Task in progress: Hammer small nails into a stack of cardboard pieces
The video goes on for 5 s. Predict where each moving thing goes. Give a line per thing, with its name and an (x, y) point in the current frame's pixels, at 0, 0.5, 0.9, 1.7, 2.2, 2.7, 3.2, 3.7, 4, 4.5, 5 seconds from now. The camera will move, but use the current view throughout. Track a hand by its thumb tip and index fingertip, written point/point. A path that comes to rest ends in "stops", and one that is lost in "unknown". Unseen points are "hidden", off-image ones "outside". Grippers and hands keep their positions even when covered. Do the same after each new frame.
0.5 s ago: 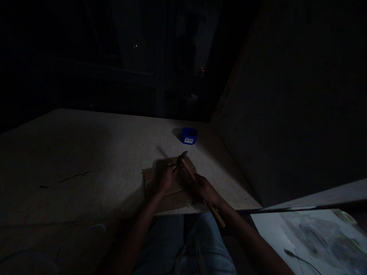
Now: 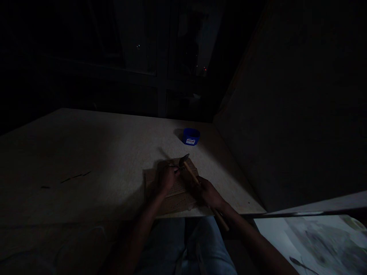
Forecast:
wooden-handled hammer: (199, 185) (202, 188) (213, 190) (217, 190) (215, 193) (215, 192) (211, 194) (207, 195) (207, 195) (206, 195) (198, 184)
small dark nail: (45, 187) (45, 187) (45, 187) hidden hidden hidden (179, 169) (179, 168) (179, 169) (178, 169) (176, 169)
left hand: (179, 172)/(180, 173) (179, 171)/(181, 172) (151, 163)/(153, 157) unknown
right hand: (193, 185)/(189, 184) (197, 186)/(195, 186) (209, 188)/(206, 187) (211, 191)/(208, 188) (211, 188)/(208, 187) (210, 187)/(209, 186) (205, 189)/(204, 191) (202, 191)/(200, 193) (202, 191)/(199, 193) (202, 190)/(200, 191) (191, 184)/(189, 187)

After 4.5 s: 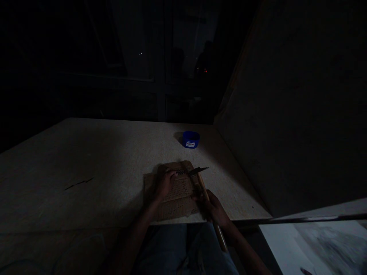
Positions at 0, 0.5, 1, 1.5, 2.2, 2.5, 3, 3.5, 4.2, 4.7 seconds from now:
wooden-handled hammer: (206, 200) (196, 189) (197, 191) (200, 193) (213, 208) (213, 210) (211, 210) (213, 212) (201, 203) hidden
small dark nail: (69, 187) (69, 187) (69, 187) (69, 187) (69, 187) (88, 183) (124, 175) (161, 166) (176, 172) (178, 173)
left hand: (176, 174)/(178, 174) (174, 176)/(178, 175) (175, 176)/(178, 177) (176, 176)/(179, 176) (109, 180)/(108, 173) (69, 195)/(66, 189) (68, 190)/(72, 186) (162, 170)/(161, 168) (174, 172)/(175, 170) (176, 174)/(179, 172)
right hand: (202, 195)/(200, 196) (189, 189)/(187, 193) (189, 191)/(188, 192) (192, 190)/(192, 193) (204, 203)/(205, 204) (206, 206)/(205, 205) (204, 205)/(203, 205) (205, 204)/(204, 205) (195, 196)/(192, 194) unknown

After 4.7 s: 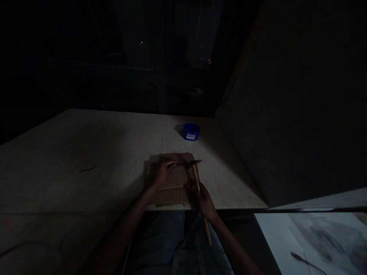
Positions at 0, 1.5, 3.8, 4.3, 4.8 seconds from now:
wooden-handled hammer: hidden (194, 181) hidden (204, 196) (205, 191)
small dark nail: (84, 170) (84, 170) (173, 162) stops

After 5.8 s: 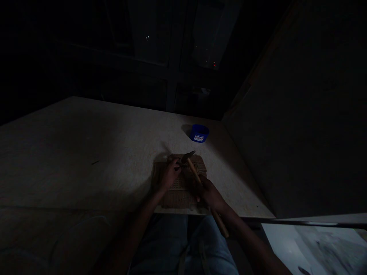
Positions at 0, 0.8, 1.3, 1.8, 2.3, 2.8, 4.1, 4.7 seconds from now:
wooden-handled hammer: (201, 186) (222, 199) (225, 199) (228, 199) (227, 198) (226, 198) (211, 186) (206, 181)
small dark nail: (96, 162) hidden hidden (172, 159) (184, 163) (183, 164) (182, 165) (180, 166)
left hand: (180, 169)/(181, 160) (103, 164)/(101, 156) unknown
right hand: (193, 182)/(193, 185) (217, 195)/(214, 193) (220, 193)/(217, 193) (223, 192)/(219, 191) (224, 192)/(218, 191) (222, 191)/(217, 190) (204, 187)/(200, 186) (199, 181)/(195, 179)

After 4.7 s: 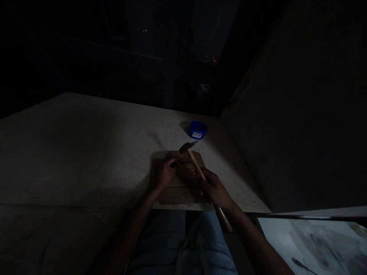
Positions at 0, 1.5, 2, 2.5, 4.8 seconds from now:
wooden-handled hammer: (203, 178) (213, 189) (237, 206) (255, 214) (200, 159)
stack of brown cardboard pieces: (178, 181) (178, 181) (192, 177) (206, 173) (229, 173)
right hand: (195, 177)/(192, 176) (206, 185)/(203, 184) (232, 197)/(225, 197) (250, 205)/(242, 202) (194, 158)/(195, 156)

